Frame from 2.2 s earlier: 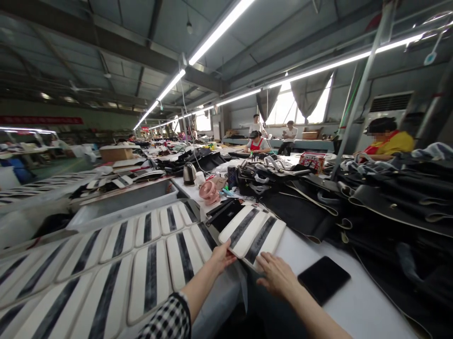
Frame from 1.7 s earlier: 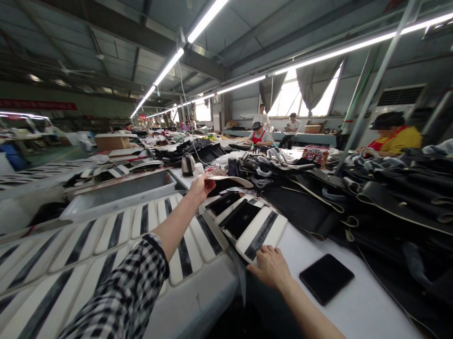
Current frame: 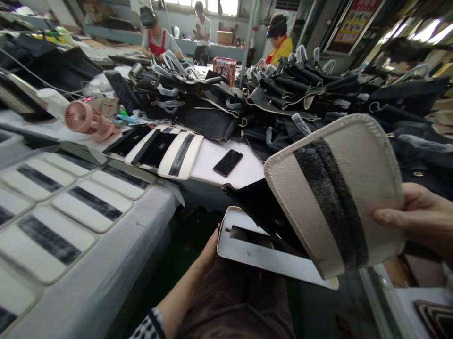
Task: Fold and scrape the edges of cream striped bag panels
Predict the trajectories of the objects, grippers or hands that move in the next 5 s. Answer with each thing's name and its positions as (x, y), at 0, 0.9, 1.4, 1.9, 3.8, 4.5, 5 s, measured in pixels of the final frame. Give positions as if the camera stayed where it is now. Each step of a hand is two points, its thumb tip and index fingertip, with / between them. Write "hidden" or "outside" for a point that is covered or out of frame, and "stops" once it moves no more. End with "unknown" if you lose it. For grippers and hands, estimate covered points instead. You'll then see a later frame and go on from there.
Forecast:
cream panel with black stripe: hidden (299, 231) (298, 225) hidden (272, 239) (271, 240) (270, 231)

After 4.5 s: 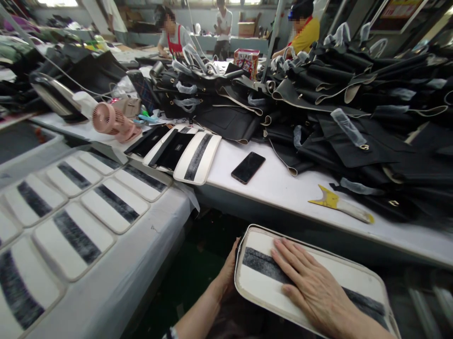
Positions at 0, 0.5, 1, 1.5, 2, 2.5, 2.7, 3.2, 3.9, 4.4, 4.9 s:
cream panel with black stripe: (310, 285) (312, 283) (316, 286) (315, 287) (320, 287) (321, 289) (322, 287) (321, 288) (323, 289) (318, 283) (318, 287)
bag base with raised cream rim: (310, 290) (312, 288) (316, 292) (315, 293) (319, 293) (320, 295) (321, 294) (320, 295) (323, 295) (317, 289) (318, 293)
right hand: (281, 283)/(273, 252) (262, 282)/(254, 250) (259, 275)/(251, 247) unknown

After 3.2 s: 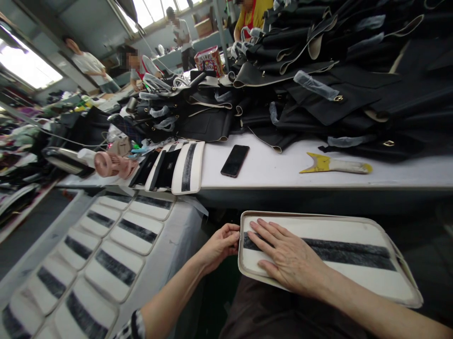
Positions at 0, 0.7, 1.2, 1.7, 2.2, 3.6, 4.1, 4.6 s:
cream panel with black stripe: (319, 251) (321, 251) (313, 248) (311, 251) (314, 255) (306, 247) (310, 247) (302, 248)
bag base with raised cream rim: (319, 258) (321, 257) (314, 253) (311, 257) (314, 261) (309, 253) (312, 251) (304, 252)
left hand: (240, 233)/(241, 231) (248, 234)/(241, 228) (248, 231)/(244, 213) (251, 233)/(245, 211) (272, 252)/(283, 251) (406, 301)/(391, 263) (402, 294)/(411, 263) (402, 294)/(401, 264)
right hand: (260, 260)/(248, 233) (263, 258)/(249, 230) (261, 260)/(249, 229) (263, 284)/(253, 226) (302, 212)/(286, 218) unknown

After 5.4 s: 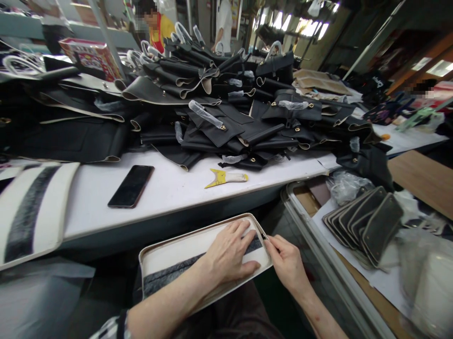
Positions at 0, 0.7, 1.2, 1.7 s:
right hand: (266, 239)/(262, 249) (262, 243)/(254, 237) (261, 248)/(254, 250) (255, 237)/(264, 236)

